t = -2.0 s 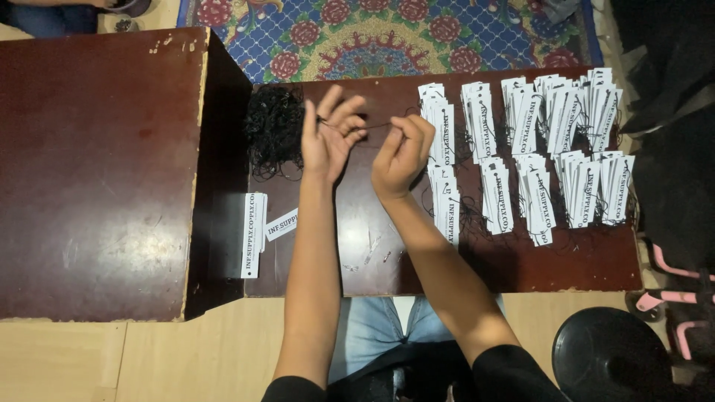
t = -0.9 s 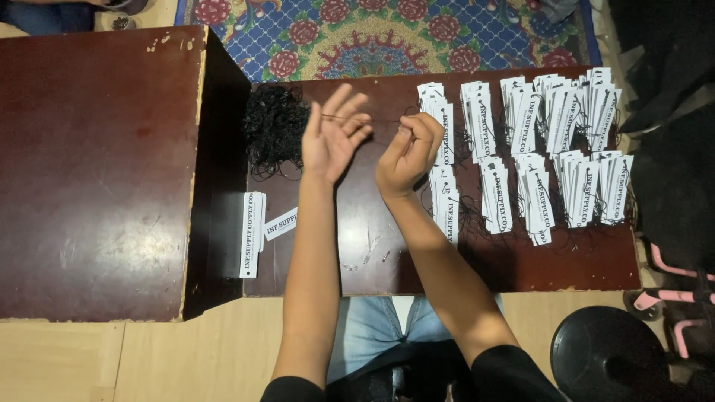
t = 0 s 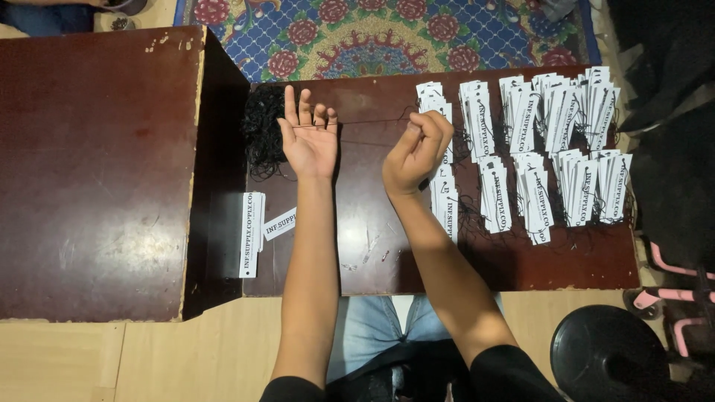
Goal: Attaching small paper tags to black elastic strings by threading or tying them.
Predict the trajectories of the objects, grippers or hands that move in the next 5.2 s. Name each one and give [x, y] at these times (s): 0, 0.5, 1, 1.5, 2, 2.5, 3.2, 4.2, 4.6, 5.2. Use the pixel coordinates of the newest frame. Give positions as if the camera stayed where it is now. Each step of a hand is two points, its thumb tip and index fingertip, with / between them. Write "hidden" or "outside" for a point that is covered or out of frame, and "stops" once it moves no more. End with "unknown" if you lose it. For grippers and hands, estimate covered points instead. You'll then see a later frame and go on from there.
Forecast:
black elastic string: [362, 123] [338, 126] [349, 128] [324, 133] [328, 135] [352, 123] [355, 121] [356, 120] [359, 116] hidden
left hand: [278, 116]/[288, 90] [286, 108]/[305, 81] [271, 119]/[288, 93] [292, 105]/[318, 80] [292, 107]/[327, 88] [343, 108]/[360, 108] [361, 122]/[361, 107] [350, 111]/[361, 125] [351, 119]/[353, 149] [368, 136]/[365, 149]
right hand: [418, 122]/[408, 117] [377, 125]/[366, 123] [409, 126]/[397, 126] [339, 134]/[339, 131] [341, 135]/[341, 140] [366, 120]/[362, 120] [375, 117]/[370, 117] [370, 120]/[367, 123] [369, 117]/[367, 119] [303, 103]/[300, 103]

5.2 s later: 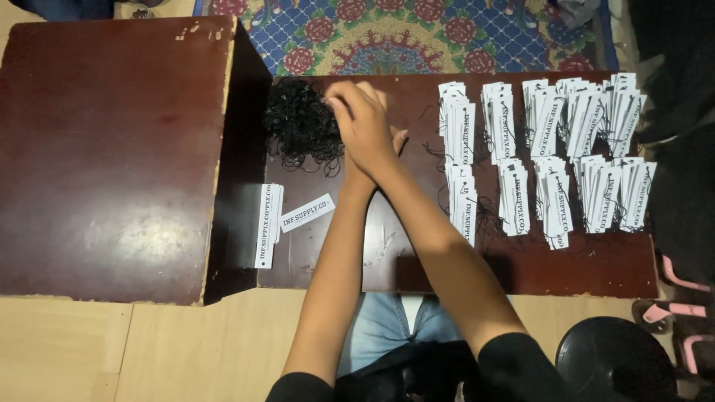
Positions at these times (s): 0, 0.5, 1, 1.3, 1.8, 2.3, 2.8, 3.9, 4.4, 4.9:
black elastic string: hidden [327, 92] [355, 97] [363, 104] [362, 103] [394, 121] [383, 132] [388, 134] [370, 125] [383, 132]
left hand: [389, 138]/[385, 151] [379, 144]/[376, 159] [395, 150]/[391, 167] [394, 148]/[390, 163] [400, 152]/[390, 160] [390, 127]/[396, 117] [336, 107]/[323, 89] [309, 108]/[324, 93] [321, 106]/[345, 92] [358, 108]/[372, 120]
right hand: [330, 102]/[328, 102] [344, 99]/[330, 95] [359, 92]/[359, 94] [373, 91]/[368, 108] [369, 97]/[364, 91] [400, 122]/[397, 118] [416, 124]/[412, 122] [453, 140]/[443, 131] [413, 134]/[401, 132] [405, 133]/[394, 133]

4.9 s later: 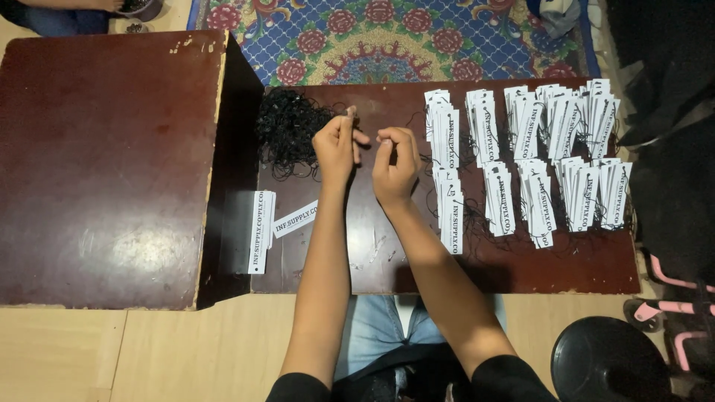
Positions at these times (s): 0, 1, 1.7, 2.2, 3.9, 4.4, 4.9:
white printed paper tag: [259, 234] [259, 234] [259, 234] [259, 234] [259, 234] [258, 239] [287, 191]
black elastic string: [370, 135] [378, 129] [371, 145] [396, 135] [376, 123] [381, 129] [381, 127]
left hand: [346, 113]/[359, 125] [375, 122]/[384, 149] [345, 115]/[351, 120] [392, 137]/[395, 151] [374, 121]/[380, 122] stops
right hand: [391, 135]/[380, 135] [386, 131]/[378, 129] [394, 143]/[383, 150] [415, 131]/[405, 129] [282, 194]/[284, 185] [271, 248]/[263, 217] [297, 184]/[300, 163]

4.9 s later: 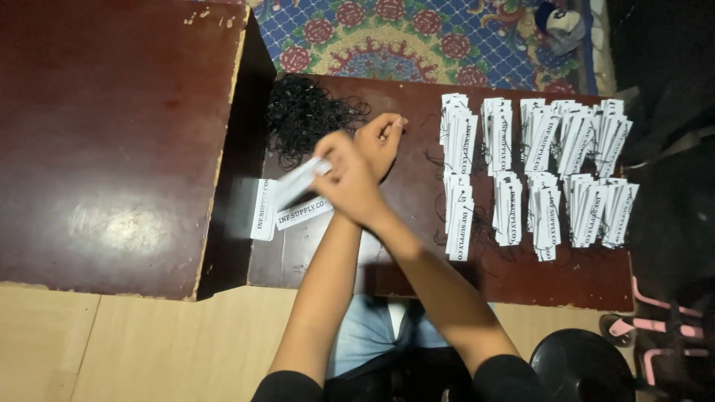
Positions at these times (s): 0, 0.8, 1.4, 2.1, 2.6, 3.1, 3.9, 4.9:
white printed paper tag: [302, 182] [391, 118] [400, 119] [407, 127] [409, 131] [412, 129] [391, 119] [624, 209]
black elastic string: [401, 125] [369, 113] [390, 116] [391, 117] [395, 119] [400, 127] [380, 132] [618, 238]
left hand: [397, 123]/[404, 125] [375, 112]/[382, 112] [386, 115]/[400, 113] [387, 117]/[398, 109] [389, 121]/[400, 113] [400, 127]/[412, 117] [365, 100]/[371, 98] [418, 142]/[417, 140]
right hand: [312, 175]/[319, 154] [404, 131]/[396, 114] [398, 127]/[399, 111] [398, 126]/[400, 111] [400, 123]/[398, 116] [406, 119]/[403, 120] [387, 146]/[388, 151] [589, 223]/[610, 220]

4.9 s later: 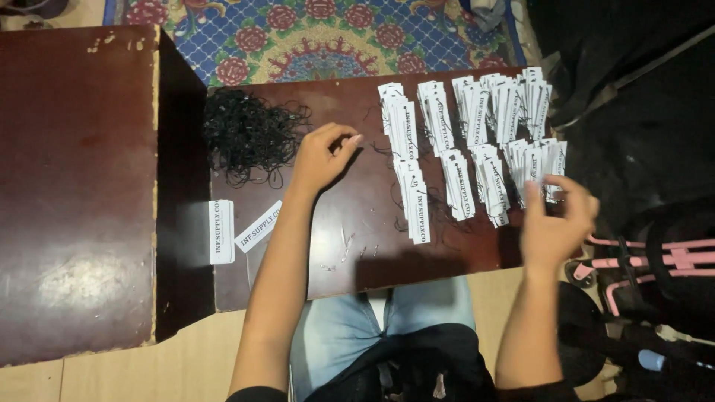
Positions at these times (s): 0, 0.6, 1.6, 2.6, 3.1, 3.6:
left hand: [359, 139]/[358, 137] [358, 140]/[358, 141] [303, 126]/[304, 117] [315, 125]/[313, 129] [308, 115]/[306, 125] [264, 111]/[273, 106]
right hand: [528, 186]/[544, 180] [553, 185]/[562, 181] [329, 133]/[325, 124] [320, 134]/[319, 127] [336, 118]/[330, 117] [328, 133]/[321, 135]

